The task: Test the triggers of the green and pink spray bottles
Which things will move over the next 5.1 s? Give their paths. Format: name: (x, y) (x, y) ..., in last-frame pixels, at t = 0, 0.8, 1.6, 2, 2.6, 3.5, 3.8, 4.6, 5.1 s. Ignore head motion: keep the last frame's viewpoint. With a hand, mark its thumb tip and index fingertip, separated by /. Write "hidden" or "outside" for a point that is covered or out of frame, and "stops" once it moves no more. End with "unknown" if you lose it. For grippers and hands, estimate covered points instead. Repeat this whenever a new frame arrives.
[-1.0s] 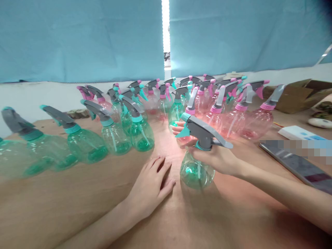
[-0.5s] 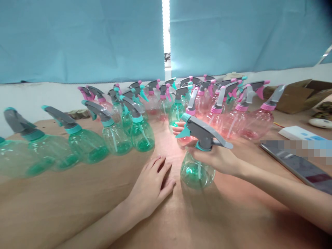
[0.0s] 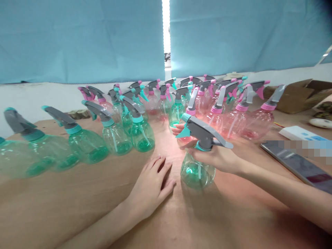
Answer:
right hand: (189, 150)/(175, 130) (190, 152)/(174, 127) (190, 152)/(174, 133) (195, 151)/(186, 144) (190, 152)/(175, 127) (189, 152)/(174, 127) (191, 152)/(174, 127) (195, 152)/(180, 140) (191, 152)/(176, 132)

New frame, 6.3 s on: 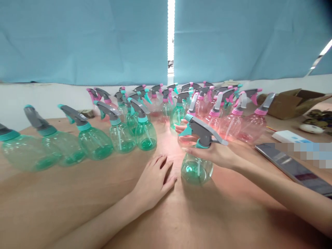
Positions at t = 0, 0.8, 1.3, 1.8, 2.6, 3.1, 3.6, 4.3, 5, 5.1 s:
green spray bottle: (199, 156) (191, 151) (167, 131) (166, 126) stops
pink spray bottle: (190, 121) (190, 121) (190, 121) (190, 121) (188, 123) (196, 134) (208, 157) (213, 154) stops
left hand: (175, 176)/(175, 163) (170, 180)/(171, 168) (160, 184)/(163, 170) (159, 184)/(164, 170) (187, 164)/(192, 159) (190, 156)/(182, 142) (219, 181)/(201, 148) (191, 187)/(189, 159) (189, 184)/(188, 164) (190, 184)/(188, 165)
right hand: (185, 149)/(180, 122) (191, 158)/(192, 141) (165, 135)/(170, 121) (164, 132)/(169, 116) (183, 121)/(189, 116) (195, 133)/(193, 124) (209, 155)/(198, 134) (208, 144)/(190, 130) (208, 146)/(206, 142) (207, 145)/(202, 141)

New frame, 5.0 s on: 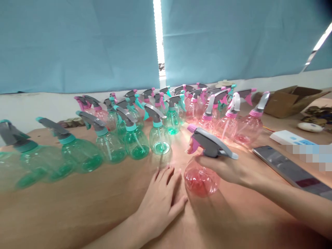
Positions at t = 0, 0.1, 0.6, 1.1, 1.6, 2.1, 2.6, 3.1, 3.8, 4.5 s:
right hand: (199, 158)/(196, 154) (198, 157)/(193, 153) (193, 155)/(175, 135) (192, 156)/(175, 134) (192, 156)/(175, 133) (193, 156)/(175, 135) (192, 156)/(178, 141) (195, 157)/(179, 138) (199, 154)/(196, 151) (195, 152)/(181, 138)

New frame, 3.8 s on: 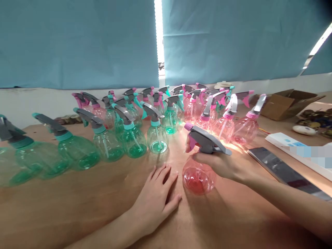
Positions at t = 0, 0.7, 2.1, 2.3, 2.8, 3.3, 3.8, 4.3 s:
right hand: (195, 154)/(192, 151) (191, 152)/(178, 138) (192, 152)/(178, 127) (193, 153)/(178, 131) (193, 152)/(179, 132) (195, 153)/(191, 146) (195, 153)/(182, 141) (194, 151)/(182, 138)

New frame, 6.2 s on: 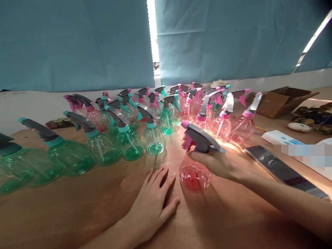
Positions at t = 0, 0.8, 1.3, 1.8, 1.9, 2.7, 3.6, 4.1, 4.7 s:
right hand: (192, 153)/(192, 148) (188, 152)/(175, 136) (183, 154)/(174, 135) (181, 158)/(169, 137) (182, 158)/(168, 136) (183, 156)/(174, 129) (189, 155)/(182, 148) (179, 152)/(175, 132) (192, 176)/(194, 150)

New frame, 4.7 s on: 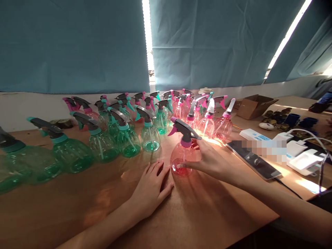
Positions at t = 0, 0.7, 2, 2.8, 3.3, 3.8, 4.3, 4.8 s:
pink spray bottle: (185, 151) (171, 131) (170, 127) stops
pink spray bottle: (190, 124) (190, 124) (188, 125) (195, 153) (170, 170) (178, 168) (175, 165) (178, 160)
left hand: (172, 183)/(171, 167) (171, 185)/(171, 168) (168, 183)/(171, 168) (182, 181)/(172, 154) (176, 192)/(164, 160) (190, 194)/(171, 162) (178, 194)/(167, 162) (173, 191)/(167, 172)
right hand: (184, 164)/(185, 144) (167, 136)/(172, 124) (181, 127)/(190, 119) (189, 162)/(193, 147) (179, 181)/(166, 162) (170, 155)/(164, 144) (171, 153)/(153, 140) (175, 152)/(165, 148)

